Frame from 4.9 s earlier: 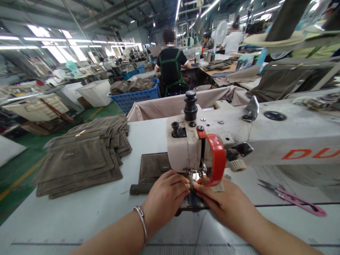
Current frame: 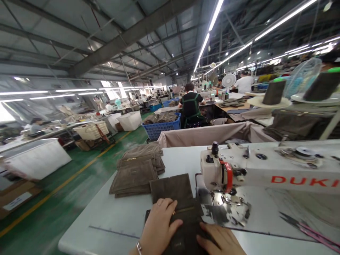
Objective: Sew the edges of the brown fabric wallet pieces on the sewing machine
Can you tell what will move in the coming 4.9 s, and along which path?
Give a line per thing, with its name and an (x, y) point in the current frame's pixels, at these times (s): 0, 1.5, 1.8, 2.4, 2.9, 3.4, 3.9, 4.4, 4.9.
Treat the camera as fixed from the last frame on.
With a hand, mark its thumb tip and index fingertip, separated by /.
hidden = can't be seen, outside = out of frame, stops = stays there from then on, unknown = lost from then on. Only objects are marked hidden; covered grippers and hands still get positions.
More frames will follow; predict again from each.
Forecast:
brown fabric wallet piece: (176, 216) (179, 248) (183, 201) (190, 208) (189, 209) (190, 206) (191, 207) (190, 205) (190, 196)
left hand: (181, 224)/(181, 204) (197, 230)/(196, 230) unknown

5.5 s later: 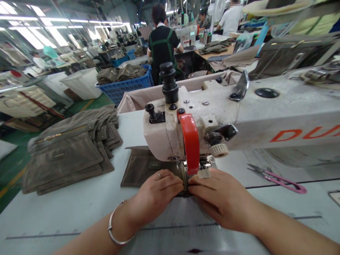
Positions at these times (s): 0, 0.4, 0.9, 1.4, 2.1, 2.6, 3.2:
brown fabric wallet piece: (154, 169) (153, 164) (152, 155) (150, 156) (160, 204) (167, 212) (159, 213)
left hand: (178, 190)/(187, 191) (180, 188)/(187, 188) (177, 167)/(182, 173) unknown
right hand: (200, 198)/(187, 193) (198, 194)/(183, 186) (194, 181)/(183, 170) (195, 182)/(185, 173) (195, 186)/(185, 181) (182, 213)/(178, 212) outside

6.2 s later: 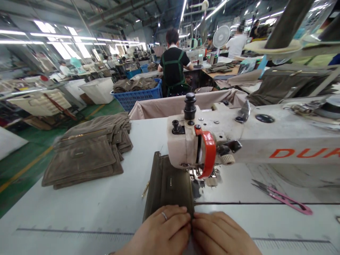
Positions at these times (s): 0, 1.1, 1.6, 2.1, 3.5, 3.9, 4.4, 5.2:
brown fabric wallet piece: (171, 193) (168, 152) (164, 152) (160, 199) (161, 198) (163, 182) (161, 167) (162, 175)
left hand: (191, 234)/(194, 229) (183, 175)/(186, 175) (182, 172)/(186, 172) (175, 204)/(182, 202) (191, 225)/(196, 210) (187, 201)/(193, 191) (180, 186)/(186, 180) (189, 188)/(193, 187)
right hand: (205, 236)/(192, 233) (198, 189)/(190, 182) (197, 188)/(190, 182) (200, 197)/(188, 190) (206, 203)/(189, 195) (204, 196)/(190, 184) (208, 183)/(202, 180) (199, 190)/(191, 188)

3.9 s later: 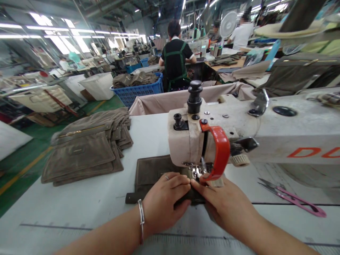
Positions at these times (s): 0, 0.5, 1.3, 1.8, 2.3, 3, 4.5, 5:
brown fabric wallet piece: (164, 180) (162, 165) (163, 173) (162, 163) (162, 162) (162, 162) hidden hidden
brown fabric wallet piece: (78, 153) (78, 153) (78, 153) (78, 153) (78, 153) (78, 153) (74, 156) (99, 179)
left hand: (189, 200)/(196, 190) (181, 184)/(187, 177) (191, 187)/(195, 185) (188, 174)/(190, 175) (187, 173)/(190, 173) (187, 174)/(191, 174) (77, 162)/(91, 150) unknown
right hand: (207, 195)/(192, 182) (211, 181)/(205, 178) (201, 189)/(193, 186) (201, 179)/(196, 180) (200, 178)/(195, 177) (200, 178)/(192, 175) unknown

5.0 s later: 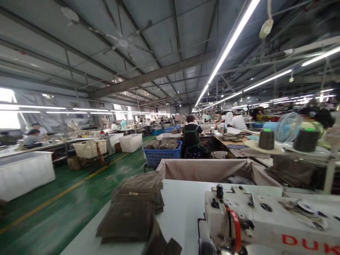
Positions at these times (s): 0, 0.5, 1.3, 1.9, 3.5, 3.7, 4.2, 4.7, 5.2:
brown fabric wallet piece: (142, 242) outside outside outside hidden outside outside outside outside

